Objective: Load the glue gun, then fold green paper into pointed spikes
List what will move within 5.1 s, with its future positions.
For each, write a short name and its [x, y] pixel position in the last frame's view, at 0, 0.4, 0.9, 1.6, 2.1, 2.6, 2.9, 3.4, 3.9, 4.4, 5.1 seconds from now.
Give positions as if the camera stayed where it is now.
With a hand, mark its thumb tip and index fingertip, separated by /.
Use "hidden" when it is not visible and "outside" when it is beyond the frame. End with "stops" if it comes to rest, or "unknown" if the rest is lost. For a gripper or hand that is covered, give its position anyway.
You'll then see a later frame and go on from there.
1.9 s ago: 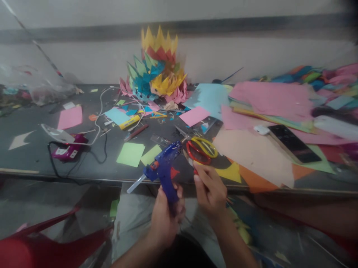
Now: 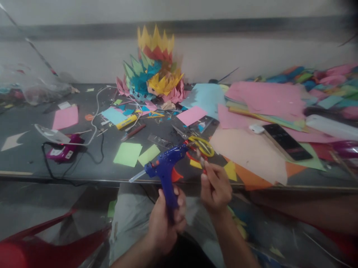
blue glue gun: [166, 165] [164, 163] [169, 163] [164, 152] [196, 141] stops
red and black utility knife: [204, 167] [195, 172] [196, 169] [248, 171] [234, 184] [229, 191] [218, 198] [208, 201] [203, 201] [202, 205] [199, 207]
left hand: [166, 186]/[174, 193] [165, 182]/[173, 189] [168, 189]/[173, 195] [160, 166]/[164, 166] [191, 150]/[189, 146] [195, 153]/[192, 147] [210, 165]/[207, 160] [210, 173]/[206, 166] [203, 175]/[201, 167] [194, 171]/[197, 168] [195, 178]/[192, 168]
right hand: [203, 175]/[204, 161] [197, 179]/[195, 165] [198, 176]/[196, 162] [244, 179]/[241, 165] [239, 185]/[226, 178] [236, 181]/[218, 177] [228, 192]/[209, 187] [218, 198]/[198, 191] [211, 198]/[193, 193] [208, 195]/[192, 193] [202, 195]/[191, 192]

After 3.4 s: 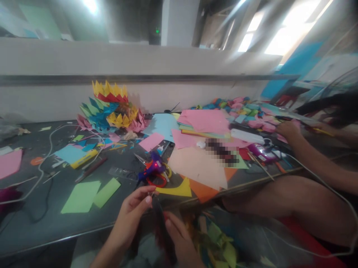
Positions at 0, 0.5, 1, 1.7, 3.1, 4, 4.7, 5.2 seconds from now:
red and black utility knife: [161, 225] [155, 227] [155, 231] [151, 236] [135, 235] [132, 246] [134, 238] [134, 236]
left hand: [152, 195]/[155, 188] [145, 199]/[150, 191] [135, 197]/[144, 192] [140, 204]/[140, 193] unknown
right hand: [166, 219]/[155, 216] [160, 221]/[149, 221] [157, 219]/[149, 220] [152, 221]/[147, 221] [136, 219]/[128, 219] [132, 233]/[127, 233] [135, 227]/[127, 230] [135, 227]/[127, 229]

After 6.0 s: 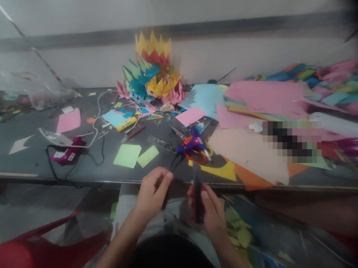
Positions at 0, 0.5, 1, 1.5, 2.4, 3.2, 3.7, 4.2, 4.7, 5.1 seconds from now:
blue glue gun: [194, 144] [196, 143] [192, 155] [195, 163] [187, 157] [190, 161] [191, 162] [190, 162] [190, 160] [189, 158]
red and black utility knife: [197, 194] [227, 189] [242, 184] [216, 173] [208, 163] [211, 158] [213, 158] [212, 163] stops
left hand: [170, 173]/[173, 181] [190, 153]/[184, 145] [181, 165]/[178, 159] [182, 175]/[181, 167] [178, 169]/[175, 163] [179, 171]/[176, 164] stops
right hand: [201, 190]/[191, 185] [234, 186]/[224, 180] [244, 189]/[235, 178] [220, 178]/[208, 168] [214, 167]/[201, 160] [215, 164]/[205, 155] [215, 164]/[206, 155] [215, 166]/[204, 157] [214, 168]/[203, 160] [213, 168]/[203, 160]

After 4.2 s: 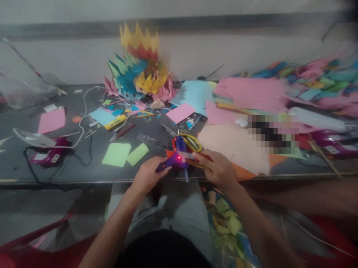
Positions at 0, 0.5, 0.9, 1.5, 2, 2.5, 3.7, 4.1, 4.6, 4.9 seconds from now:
red and black utility knife: [200, 157] [199, 158] [198, 157] [196, 149] [193, 135] [197, 149] [203, 153] [204, 155] [206, 149] [205, 150]
right hand: [203, 160]/[193, 152] [202, 162]/[192, 154] [201, 162]/[191, 155] [199, 153]/[190, 148] [198, 140]/[189, 136] [203, 152]/[194, 145] [207, 157]/[198, 150] [208, 157]/[198, 150] [209, 154]/[200, 146] [208, 154]/[200, 146]

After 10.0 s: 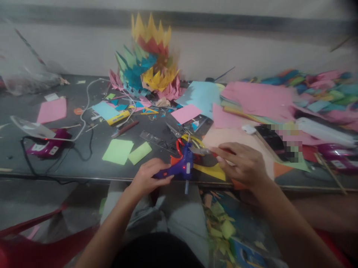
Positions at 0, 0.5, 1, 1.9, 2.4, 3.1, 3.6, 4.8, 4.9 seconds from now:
blue glue gun: [185, 165] [184, 165] [183, 165] [180, 164] [178, 160] [175, 156] [175, 156] [180, 158] [180, 158]
red and black utility knife: [214, 153] [214, 146] [215, 157] [210, 155] [203, 157] [194, 157] [193, 156] [215, 156] [214, 157]
left hand: [171, 176]/[170, 169] [171, 176]/[170, 169] [172, 176]/[170, 169] [170, 173]/[167, 167] [169, 172]/[166, 164] [168, 169]/[164, 162] [168, 169]/[165, 162] [169, 172]/[167, 164] [169, 172]/[167, 164]
right hand: [219, 155]/[209, 149] [220, 150]/[212, 143] [219, 163]/[211, 155] [213, 160]/[207, 153] [205, 162]/[200, 153] [196, 163]/[192, 152] [197, 163]/[191, 151] [214, 158]/[206, 147] [214, 159]/[207, 147]

